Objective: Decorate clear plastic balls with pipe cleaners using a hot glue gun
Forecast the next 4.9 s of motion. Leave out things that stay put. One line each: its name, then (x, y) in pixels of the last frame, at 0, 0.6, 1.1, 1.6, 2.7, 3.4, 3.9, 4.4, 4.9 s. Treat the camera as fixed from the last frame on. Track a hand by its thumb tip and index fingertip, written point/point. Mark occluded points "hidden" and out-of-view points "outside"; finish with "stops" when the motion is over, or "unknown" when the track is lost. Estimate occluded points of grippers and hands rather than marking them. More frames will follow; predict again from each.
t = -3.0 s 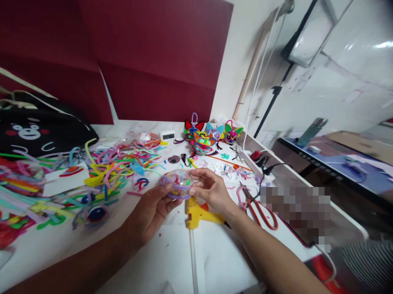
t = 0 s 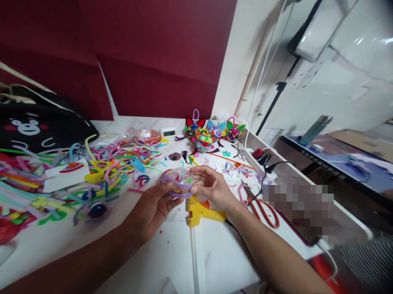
clear plastic ball with purple pipe cleaner: (177, 182) (177, 182) (176, 183) (178, 185) (180, 185) (182, 186) (184, 185) (185, 185) (187, 183)
left hand: (175, 184)/(177, 180) (174, 184)/(176, 181) (179, 183)/(179, 179) (186, 191)/(185, 187) (188, 190)/(186, 187) (189, 191)/(188, 188) (178, 180)/(185, 183) (178, 180)/(182, 180) (178, 181)/(181, 179)

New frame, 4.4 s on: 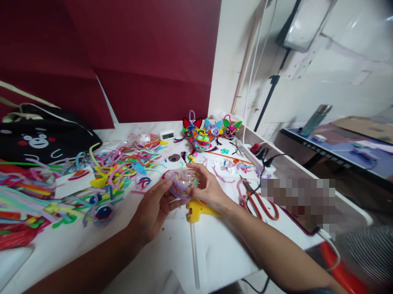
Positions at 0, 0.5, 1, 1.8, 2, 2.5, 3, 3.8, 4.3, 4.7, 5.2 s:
clear plastic ball with purple pipe cleaner: (182, 183) (184, 181) (186, 181) (182, 187) (181, 187) (180, 188) (180, 188) (180, 190) stops
left hand: (174, 179)/(179, 178) (175, 180)/(177, 178) (178, 182)/(179, 178) (175, 192)/(173, 188) (174, 193)/(171, 189) (173, 194)/(171, 191) stops
right hand: (188, 193)/(186, 167) (188, 194)/(188, 165) (189, 194)/(188, 164) (185, 203)/(181, 168) (186, 203)/(180, 170) (185, 204)/(178, 172) stops

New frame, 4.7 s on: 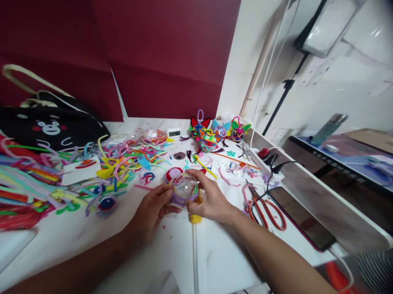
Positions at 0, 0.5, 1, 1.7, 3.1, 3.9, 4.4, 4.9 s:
clear plastic ball with purple pipe cleaner: (185, 189) (184, 189) (184, 190) (194, 181) (194, 179) (192, 178) (190, 179) (188, 179)
left hand: (178, 191)/(177, 190) (177, 191)/(176, 190) (178, 189)/(179, 187) (187, 182)/(190, 176) (188, 178)/(193, 175) (183, 177)/(189, 170) (181, 176)/(186, 169) (179, 175)/(185, 170)
right hand: (187, 204)/(184, 172) (188, 204)/(184, 172) (189, 202)/(187, 173) (202, 192)/(199, 164) (203, 188)/(199, 163) (197, 187)/(201, 160) (195, 187)/(199, 162) (193, 188)/(198, 165)

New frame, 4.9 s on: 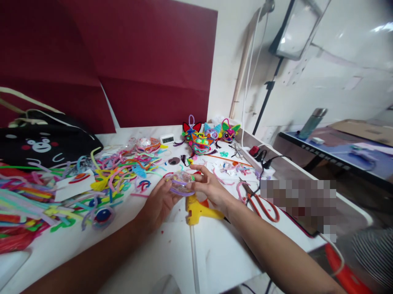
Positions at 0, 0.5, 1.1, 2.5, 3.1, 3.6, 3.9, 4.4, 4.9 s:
left hand: (173, 179)/(179, 174) (170, 175)/(178, 171) (167, 173)/(180, 173) (166, 175)/(177, 171) (168, 178)/(175, 172) (178, 185)/(175, 175) (178, 186)/(178, 174) stops
right hand: (186, 190)/(191, 168) (186, 188)/(190, 166) (182, 195)/(185, 166) (183, 196)/(185, 167) (182, 195)/(183, 169) (183, 188)/(183, 177) (183, 188)/(184, 177) (184, 186)/(185, 174) (183, 186)/(186, 174)

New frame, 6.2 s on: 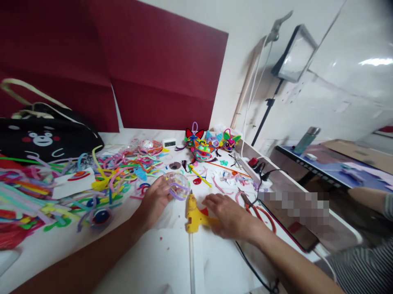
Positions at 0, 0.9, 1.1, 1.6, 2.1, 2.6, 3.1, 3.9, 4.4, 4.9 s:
yellow hot glue gun: (197, 216) (212, 196) (218, 190) (215, 192) (215, 193) (214, 193) (216, 194) stops
left hand: (172, 185)/(175, 175) (170, 183)/(171, 172) (172, 186)/(172, 173) (174, 192)/(175, 174) (174, 196)/(176, 176) (174, 198)/(178, 177) (174, 199)/(178, 177) (174, 195)/(176, 176) (174, 199)/(177, 177) (175, 199)/(178, 177)
right hand: (210, 226)/(201, 209) (225, 214)/(215, 201) (222, 208)/(217, 200) (227, 208)/(211, 208) (228, 209)/(209, 213) (229, 209)/(211, 213) (230, 210)/(214, 212) (230, 210)/(217, 211) stops

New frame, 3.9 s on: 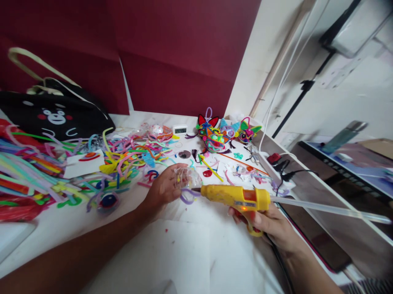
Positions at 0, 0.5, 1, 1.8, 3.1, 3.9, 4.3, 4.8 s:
clear plastic ball with purple pipe cleaner: (189, 182) (190, 183) (190, 184) (189, 183) (189, 184) (177, 173) (181, 176) (186, 181)
yellow hot glue gun: (239, 199) (239, 199) (238, 199) (239, 199) (239, 199) (215, 210) (203, 215) (206, 224)
left hand: (182, 190)/(185, 167) (182, 193)/(186, 168) (183, 194)/(187, 168) (183, 192)/(185, 168) (182, 193)/(184, 168) (169, 171)/(170, 156) (174, 176)/(174, 162) (182, 185)/(180, 167)
right hand: (251, 218)/(231, 213) (250, 218)/(229, 215) (251, 218)/(231, 217) (252, 218)/(233, 216) (252, 217)/(232, 219) (218, 222)/(218, 212) (214, 220)/(210, 204) (193, 187)/(196, 171)

